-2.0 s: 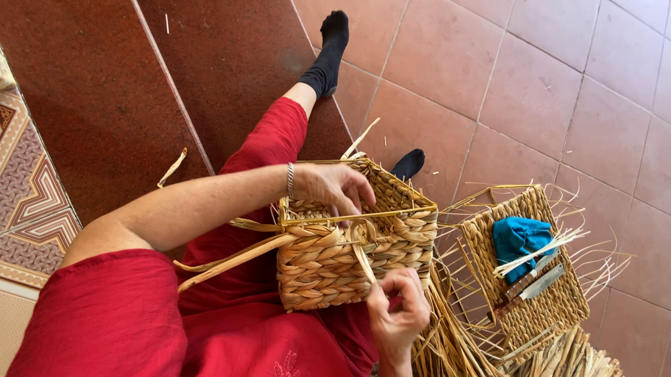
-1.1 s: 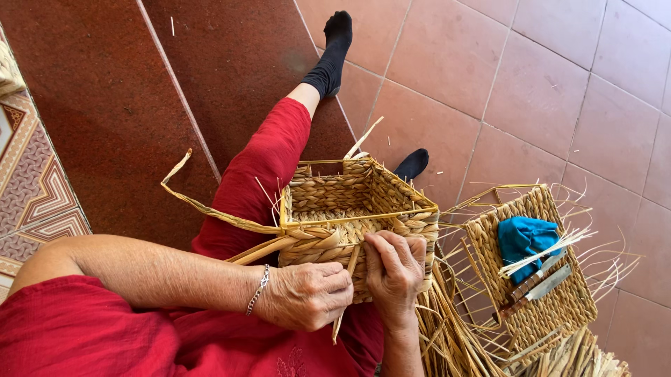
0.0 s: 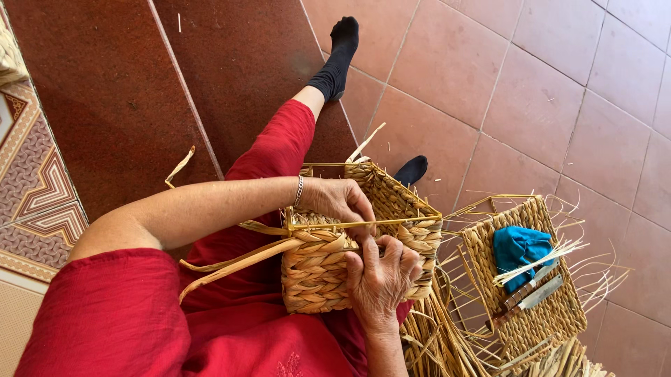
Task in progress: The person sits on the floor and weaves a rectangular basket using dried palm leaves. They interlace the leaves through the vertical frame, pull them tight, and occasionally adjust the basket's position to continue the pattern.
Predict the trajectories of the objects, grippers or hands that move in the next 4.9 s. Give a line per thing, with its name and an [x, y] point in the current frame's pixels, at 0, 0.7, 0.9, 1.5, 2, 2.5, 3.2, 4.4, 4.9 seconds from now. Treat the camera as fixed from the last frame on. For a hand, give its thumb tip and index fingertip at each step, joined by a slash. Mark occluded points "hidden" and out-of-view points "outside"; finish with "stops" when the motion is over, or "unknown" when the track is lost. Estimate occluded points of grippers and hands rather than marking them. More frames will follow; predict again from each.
short dried palm leaf strand: [369, 232] [364, 199] [357, 213] [359, 229] [358, 232] [357, 235] [342, 295] [366, 219] [359, 210]
left hand: [365, 232]/[373, 234] [351, 215]/[365, 216] [354, 209]/[349, 207] [359, 236]/[366, 232] [350, 243]/[369, 237] [349, 241]/[375, 235] [334, 283]/[349, 269] [380, 196]/[380, 204] [356, 221]/[374, 207]
right hand: [348, 250]/[366, 234] [352, 266]/[360, 253] [351, 263]/[359, 253] [352, 264]/[359, 255] [358, 255]/[361, 257] [358, 260]/[360, 265] [342, 321]/[351, 319] [350, 259]/[359, 239] [341, 255]/[357, 235]

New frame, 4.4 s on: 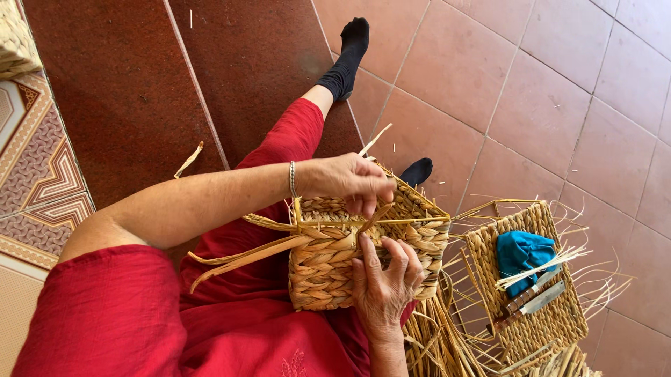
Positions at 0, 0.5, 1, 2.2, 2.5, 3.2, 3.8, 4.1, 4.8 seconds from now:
short dried palm leaf strand: [372, 218] [365, 209] hidden [356, 232] [357, 237] [343, 287] [357, 266] [361, 226] hidden
left hand: [387, 195]/[387, 203] [361, 219]/[379, 207] [336, 233]/[342, 226] [348, 234]/[359, 230] [349, 238]/[363, 236] [338, 273]/[338, 263] [336, 280]/[346, 267] [375, 212]/[373, 206] [354, 229]/[367, 229]
right hand: [356, 256]/[365, 237] [347, 252]/[363, 233] [335, 268]/[349, 249] [345, 253]/[355, 252] [346, 256]/[353, 252] [345, 301]/[351, 302] [359, 257]/[367, 244] [355, 261]/[361, 242] [339, 244]/[359, 231]

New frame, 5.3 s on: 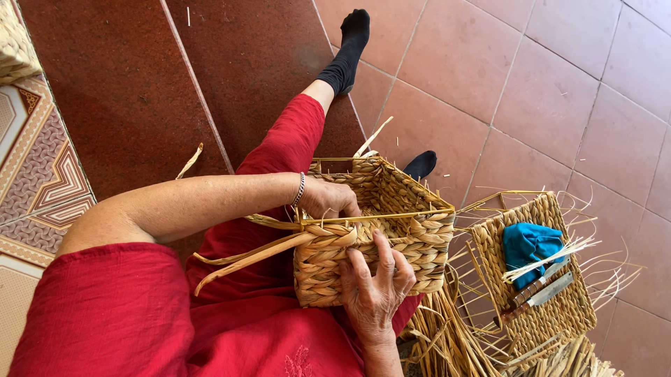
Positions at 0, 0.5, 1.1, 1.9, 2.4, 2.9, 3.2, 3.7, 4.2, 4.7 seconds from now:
short dried palm leaf strand: hidden [358, 230] [354, 234] [349, 260] [346, 245] hidden hidden hidden hidden hidden
left hand: [342, 240]/[357, 235] [356, 230]/[362, 228] [349, 232]/[357, 233] [332, 254]/[368, 216] [339, 249]/[359, 219] [339, 248]/[361, 221] [339, 232]/[357, 221] [333, 233]/[342, 237] [333, 235]/[334, 239] [353, 212]/[361, 217]
right hand: [345, 261]/[353, 250] [343, 261]/[352, 250] [345, 252]/[359, 251] [349, 268]/[353, 268] [348, 251]/[353, 246] [342, 257]/[338, 244] [333, 262]/[334, 240] [341, 265]/[336, 245] [337, 269]/[335, 252] [433, 263]/[459, 250]

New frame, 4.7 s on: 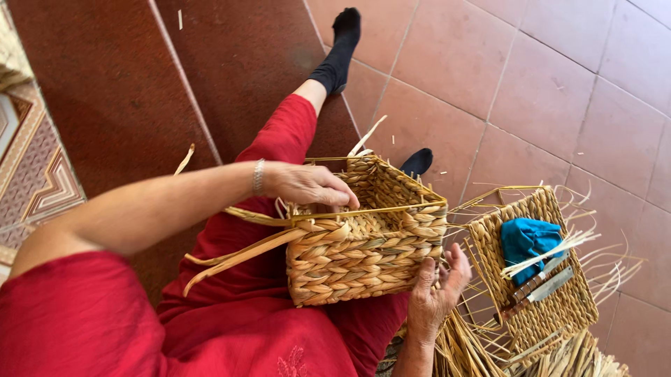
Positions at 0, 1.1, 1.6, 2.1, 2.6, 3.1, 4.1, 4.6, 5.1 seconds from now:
rectangular woven basket: [365, 230] [354, 222] [359, 220] [360, 216] [361, 214] [348, 213] [347, 210] [368, 186] [350, 184]
long twisted palm leaf strand: [239, 214] [239, 214] [239, 214] [215, 137] [163, 161] [106, 179] [106, 179] [283, 211] [342, 254]
left hand: [344, 208]/[354, 213] [350, 213]/[340, 212] [352, 169]/[376, 178] [301, 173]/[306, 160] [301, 169]/[303, 168] [295, 196]/[305, 175] [303, 154]/[308, 143] [312, 101]/[294, 89] [299, 144]/[289, 135]
right hand: [427, 258]/[453, 244] [416, 277]/[433, 265] [424, 253]/[430, 252] [446, 236]/[446, 239] [448, 230]/[446, 235] [362, 207]/[382, 185] [318, 171]/[325, 158] [486, 214]/[506, 210] [440, 207]/[441, 201]

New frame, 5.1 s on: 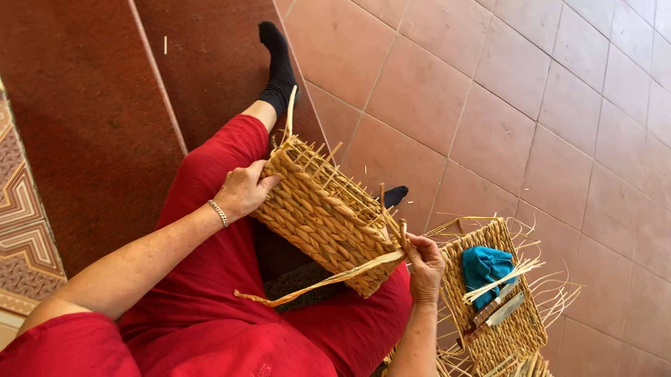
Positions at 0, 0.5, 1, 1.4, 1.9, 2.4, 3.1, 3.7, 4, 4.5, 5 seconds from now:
long twisted palm leaf strand: [320, 284] [337, 280] [331, 282] [331, 299] [336, 292] [337, 296] [332, 297] [326, 294] [331, 293] [330, 292] [334, 275]
long dried palm leaf strand: hidden hidden hidden hidden hidden [424, 330] [426, 249] [249, 176] [267, 158] [305, 182] [301, 188]
left hand: [280, 175]/[270, 166] [349, 216]/[351, 214] [407, 236]/[400, 234] [390, 255]/[400, 246] [379, 223]/[377, 216] [371, 229]/[372, 223] [397, 255]/[403, 239] [292, 66]/[292, 43] [391, 229]/[389, 228] [395, 243]/[395, 239] [377, 248]/[391, 241]
right hand: [409, 239]/[410, 233] [408, 242]/[409, 230] [413, 241]/[414, 239] [402, 241]/[403, 235] [408, 236]/[410, 232] [411, 298]/[414, 297] [404, 262]/[403, 256] [401, 240]/[408, 232] [400, 247]/[406, 245] [403, 243]/[407, 242] [399, 231]/[398, 227]

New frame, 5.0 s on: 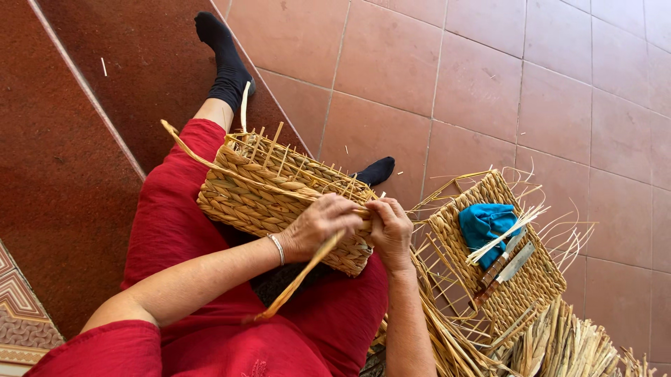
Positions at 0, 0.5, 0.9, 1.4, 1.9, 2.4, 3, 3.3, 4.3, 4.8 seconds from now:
long twisted palm leaf strand: [309, 267] [315, 256] [348, 256] [271, 187] [278, 184] [274, 176] [280, 166] [288, 134] [268, 185] [222, 162]
long dried palm leaf strand: [257, 184] [261, 192] [256, 206] [256, 210] [263, 208] [261, 190] [275, 174] [273, 173] [281, 210] [289, 207]
left hand: [351, 230]/[362, 220] [364, 200]/[360, 196] [361, 220]/[363, 212] [316, 191]/[314, 188] [309, 183]/[305, 177] [329, 203]/[327, 199] [339, 205]/[338, 203] [350, 186]/[350, 191] [316, 198]/[310, 200] [269, 176]/[276, 170]
right hand: [371, 208]/[369, 204] [375, 210]/[375, 205] [374, 206]/[373, 202] [366, 205]/[367, 203] [367, 201]/[380, 192] [360, 218]/[358, 200] [367, 207]/[368, 200] [365, 204]/[367, 197] [359, 193]/[364, 194] [353, 194]/[350, 189]

